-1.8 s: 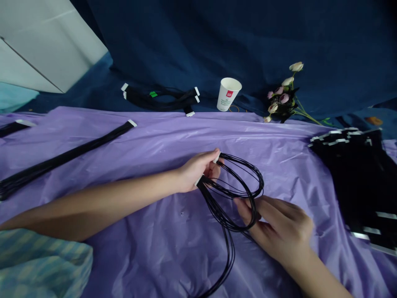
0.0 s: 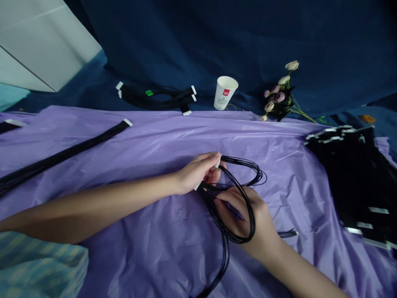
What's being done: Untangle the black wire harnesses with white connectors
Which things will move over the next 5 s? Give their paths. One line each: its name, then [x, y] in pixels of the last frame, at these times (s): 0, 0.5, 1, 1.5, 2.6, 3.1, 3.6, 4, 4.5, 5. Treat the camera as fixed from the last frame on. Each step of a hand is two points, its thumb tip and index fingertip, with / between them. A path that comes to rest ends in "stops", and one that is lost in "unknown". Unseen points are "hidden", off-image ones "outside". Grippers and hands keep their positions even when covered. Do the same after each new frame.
black wire harness with white connectors: [226, 197] [227, 197] [228, 197] [228, 199] [227, 202] [227, 202] [227, 202] [226, 202] [225, 205] [224, 206]
left hand: [222, 152]/[225, 167] [222, 151]/[225, 165] [222, 151]/[226, 166] [222, 152]/[224, 167] [223, 154]/[224, 169] [222, 154]/[225, 170] [222, 153]/[225, 171] [222, 154]/[225, 171] [223, 156]/[225, 174] [225, 158]/[225, 176]
right hand: [221, 202]/[216, 202] [223, 196]/[220, 198] [224, 193]/[223, 192] [245, 192]/[245, 197] [278, 189]/[275, 180] [257, 190]/[260, 196] [256, 191]/[257, 196] [256, 194]/[252, 193] [249, 190]/[251, 185] [249, 191]/[247, 189]

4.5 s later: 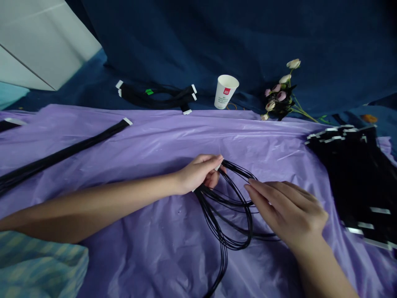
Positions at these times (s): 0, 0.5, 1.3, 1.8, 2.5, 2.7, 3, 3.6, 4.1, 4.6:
right hand: [250, 190]/[251, 185] [249, 191]/[247, 189] [241, 189]/[240, 189] [243, 188]/[241, 190] [239, 188]/[240, 186] [242, 192]/[248, 193] [236, 207]/[252, 220] [217, 216]/[218, 217] [216, 214]/[216, 222] [222, 207]/[224, 219]

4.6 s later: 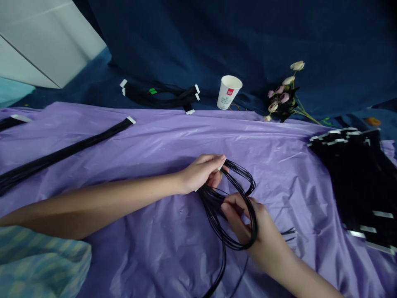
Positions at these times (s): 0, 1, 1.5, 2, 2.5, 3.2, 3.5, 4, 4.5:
right hand: [224, 206]/[226, 219] [330, 174]/[296, 187] [257, 189]/[263, 201] [249, 190]/[256, 205] [251, 189]/[257, 206] [248, 191]/[257, 210] [247, 190]/[253, 207] [249, 190]/[246, 196] [250, 186]/[249, 183]

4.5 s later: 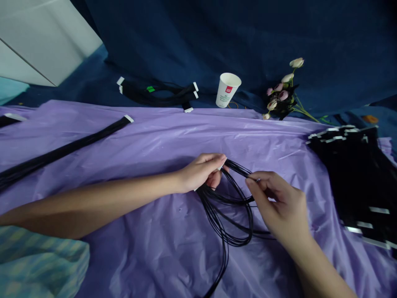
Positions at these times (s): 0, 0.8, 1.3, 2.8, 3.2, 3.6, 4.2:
left hand: [228, 155]/[228, 173] [229, 159]/[230, 176] [222, 148]/[225, 164] stops
right hand: [249, 184]/[248, 181] [239, 183]/[241, 181] [260, 191]/[268, 201] [235, 232]/[241, 249] [275, 200]/[264, 200] [294, 178]/[280, 172] [278, 194]/[268, 184]

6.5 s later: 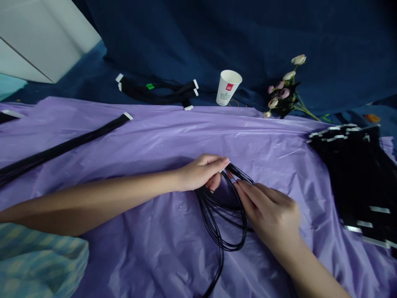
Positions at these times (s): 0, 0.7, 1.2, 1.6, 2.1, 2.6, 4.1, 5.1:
black wire harness with white connectors: [223, 208] [227, 200] [229, 191] [228, 192] [229, 192] [229, 193] stops
left hand: [230, 159]/[229, 178] [225, 148]/[227, 169] [218, 142]/[224, 160] [221, 143]/[226, 162] [221, 144]/[224, 161] [221, 144]/[222, 163] [225, 149]/[224, 167] [222, 146]/[226, 164]
right hand: [239, 189]/[238, 186] [245, 187]/[248, 179] [229, 209]/[231, 212] [226, 208]/[224, 214] [267, 177]/[260, 179] [300, 165]/[282, 162] [249, 186]/[246, 187] [349, 181]/[337, 179]

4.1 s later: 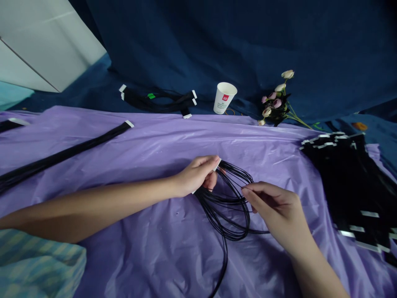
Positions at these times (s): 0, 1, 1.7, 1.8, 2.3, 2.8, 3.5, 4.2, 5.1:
left hand: [221, 156]/[221, 174] [219, 153]/[223, 171] [220, 155]/[222, 172] [220, 156]/[223, 173] [224, 162]/[224, 179] [223, 159]/[223, 177] [219, 153]/[222, 170] [223, 161]/[219, 178] [226, 164]/[224, 180]
right hand: [244, 192]/[241, 193] [328, 186]/[321, 184] [255, 191]/[251, 185] [251, 190]/[247, 189] [245, 186]/[240, 189] [265, 178]/[261, 179] [287, 193]/[305, 195] [243, 188]/[239, 191] [243, 189]/[237, 193]

